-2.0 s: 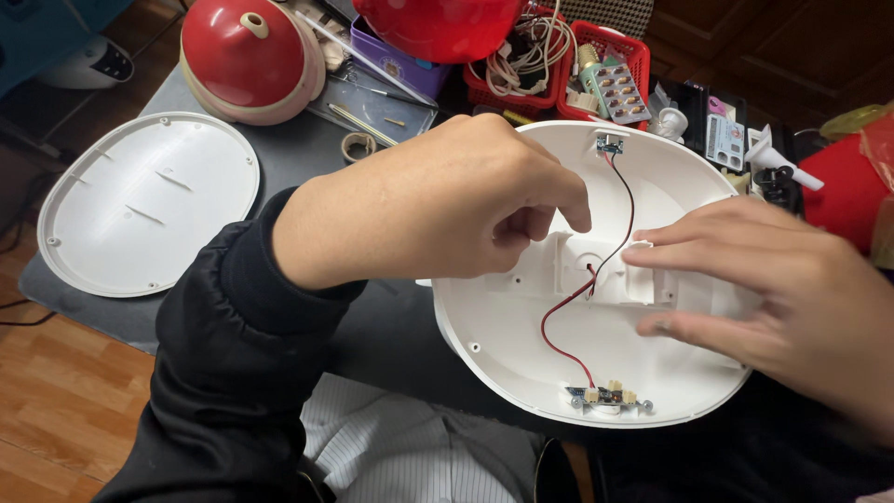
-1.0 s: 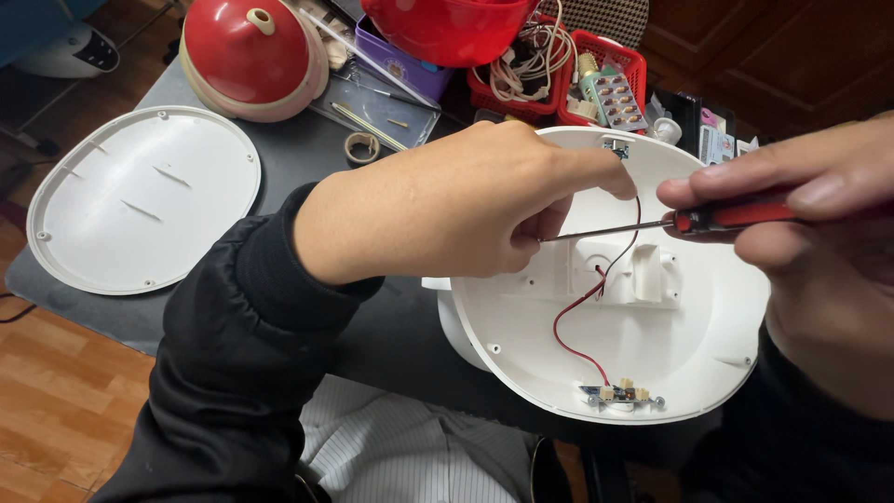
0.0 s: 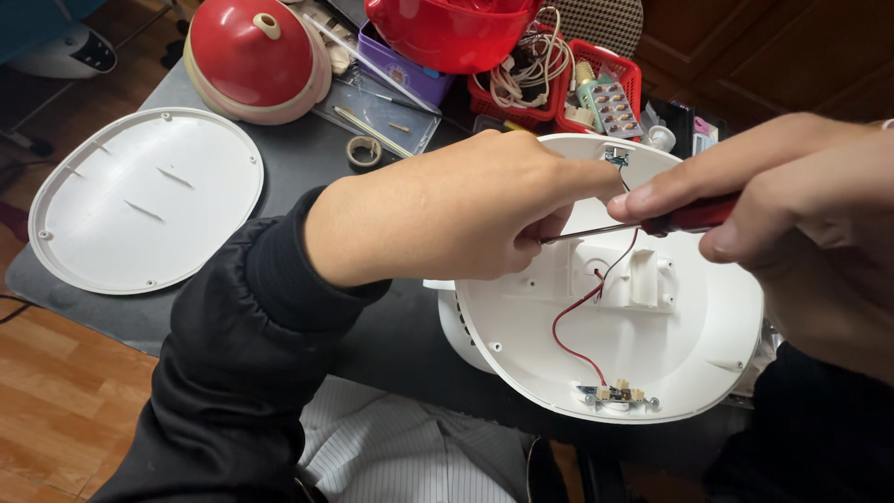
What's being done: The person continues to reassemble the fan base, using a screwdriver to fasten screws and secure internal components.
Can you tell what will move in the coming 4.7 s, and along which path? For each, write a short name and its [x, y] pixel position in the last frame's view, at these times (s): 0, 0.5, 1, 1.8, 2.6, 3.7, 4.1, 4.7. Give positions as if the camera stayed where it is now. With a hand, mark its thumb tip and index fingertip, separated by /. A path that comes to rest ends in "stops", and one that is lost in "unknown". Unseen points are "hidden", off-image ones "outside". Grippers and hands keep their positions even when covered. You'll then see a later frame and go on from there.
red-handled screwdriver: [659, 224] [659, 218] [666, 202] [722, 200] [714, 203] [698, 220] stops
left hand: [525, 226]/[573, 225] [520, 224]/[572, 222] [528, 217]/[595, 221] [516, 225]/[495, 240] [424, 94]/[408, 116] [409, 218]/[414, 194] [408, 219]/[414, 191] [423, 181]/[422, 179]
right hand: [689, 180]/[673, 268] [714, 182]/[656, 216] [697, 219]/[768, 158] [753, 216]/[752, 147] [826, 221]/[747, 168] [746, 220]/[783, 177] [746, 220]/[784, 175] [742, 217]/[782, 183]

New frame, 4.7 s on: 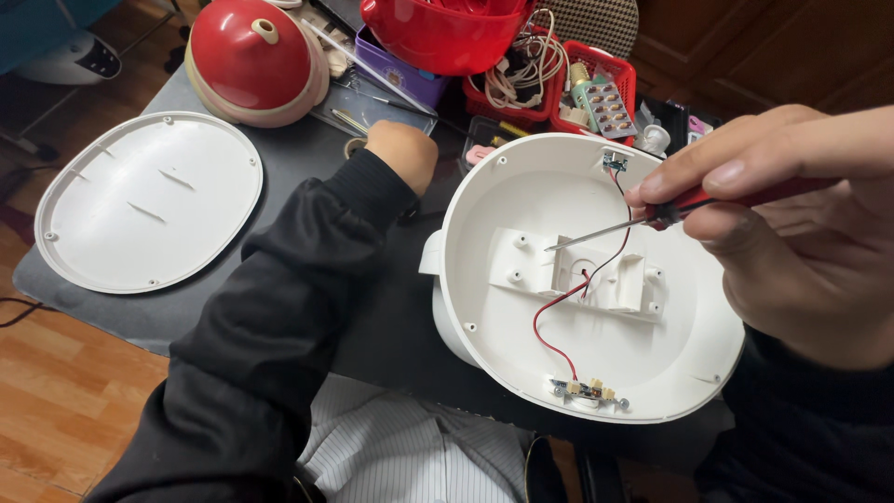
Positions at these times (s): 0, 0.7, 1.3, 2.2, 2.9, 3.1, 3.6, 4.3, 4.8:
red-handled screwdriver: [662, 214] [667, 221] [706, 205] [804, 204] [687, 210] [689, 211] [677, 215] [649, 214] [637, 214]
left hand: [415, 182]/[414, 180] [419, 171]/[422, 173] [461, 120]/[486, 124] [508, 210]/[540, 221] [502, 211]/[545, 211] [499, 205]/[539, 207] [500, 208]/[545, 209] [502, 214]/[568, 203] [503, 213]/[570, 202]
right hand: [701, 209]/[738, 175] [710, 201]/[736, 185] [782, 197]/[772, 170] outside/[827, 155] [753, 207]/[766, 170] [754, 205]/[771, 169] [754, 216]/[780, 180] [707, 215]/[736, 195] [681, 212]/[713, 184]

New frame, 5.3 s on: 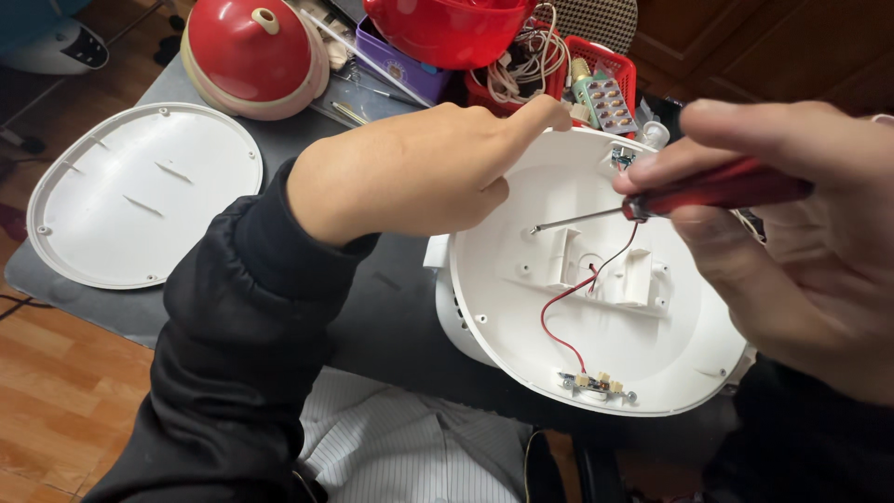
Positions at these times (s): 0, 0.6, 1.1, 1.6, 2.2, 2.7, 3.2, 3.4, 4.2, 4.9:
red-handled screwdriver: [638, 207] [634, 183] [630, 191] [634, 197] [620, 200] [616, 218] [623, 205] [632, 197] [642, 210] [637, 193]
right hand: [691, 219]/[706, 110] [723, 165]/[738, 38] [697, 169]/[721, 113] [718, 208]/[730, 104] [694, 187]/[688, 118] [656, 233]/[718, 193] [721, 204]/[699, 128] [691, 178]/[723, 128] [711, 209]/[705, 157] [678, 167]/[668, 130]

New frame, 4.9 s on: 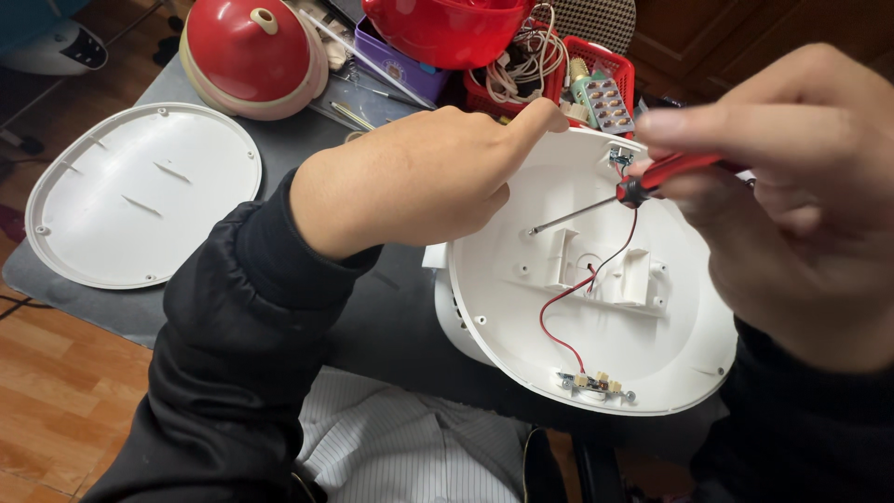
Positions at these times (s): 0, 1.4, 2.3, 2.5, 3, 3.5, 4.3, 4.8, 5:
right hand: [673, 165]/[664, 129] [662, 176]/[682, 135] [657, 189]/[688, 59] [712, 195]/[695, 78] [667, 171]/[684, 110] [662, 191]/[702, 114] [630, 173]/[682, 129] [700, 202]/[708, 147] [636, 149]/[667, 130]

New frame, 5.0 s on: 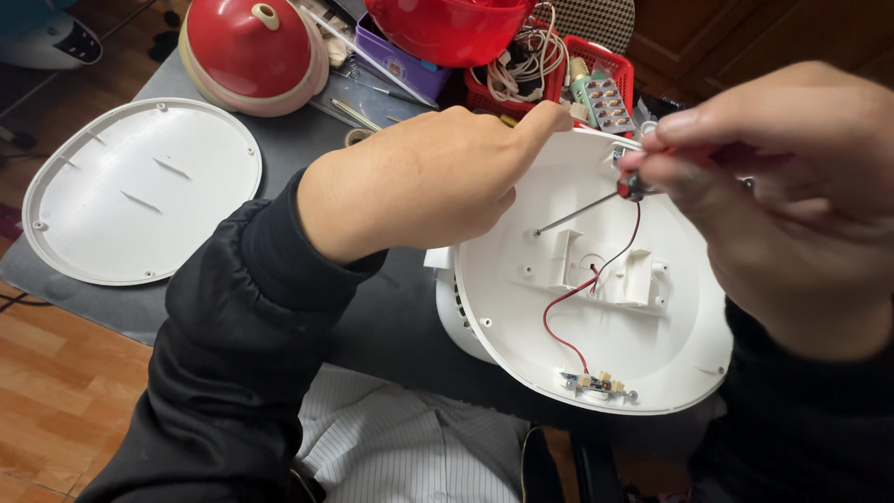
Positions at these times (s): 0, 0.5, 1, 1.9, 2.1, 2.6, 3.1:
red-handled screwdriver: [633, 186] [614, 219] [610, 204] [615, 209] [610, 215] [610, 198] [617, 196]
right hand: [638, 149]/[670, 131] [669, 209]/[648, 171] [700, 192]/[661, 111] [722, 191]/[697, 148] [683, 218]/[679, 177] [652, 183]/[675, 112] [631, 178]/[684, 127]

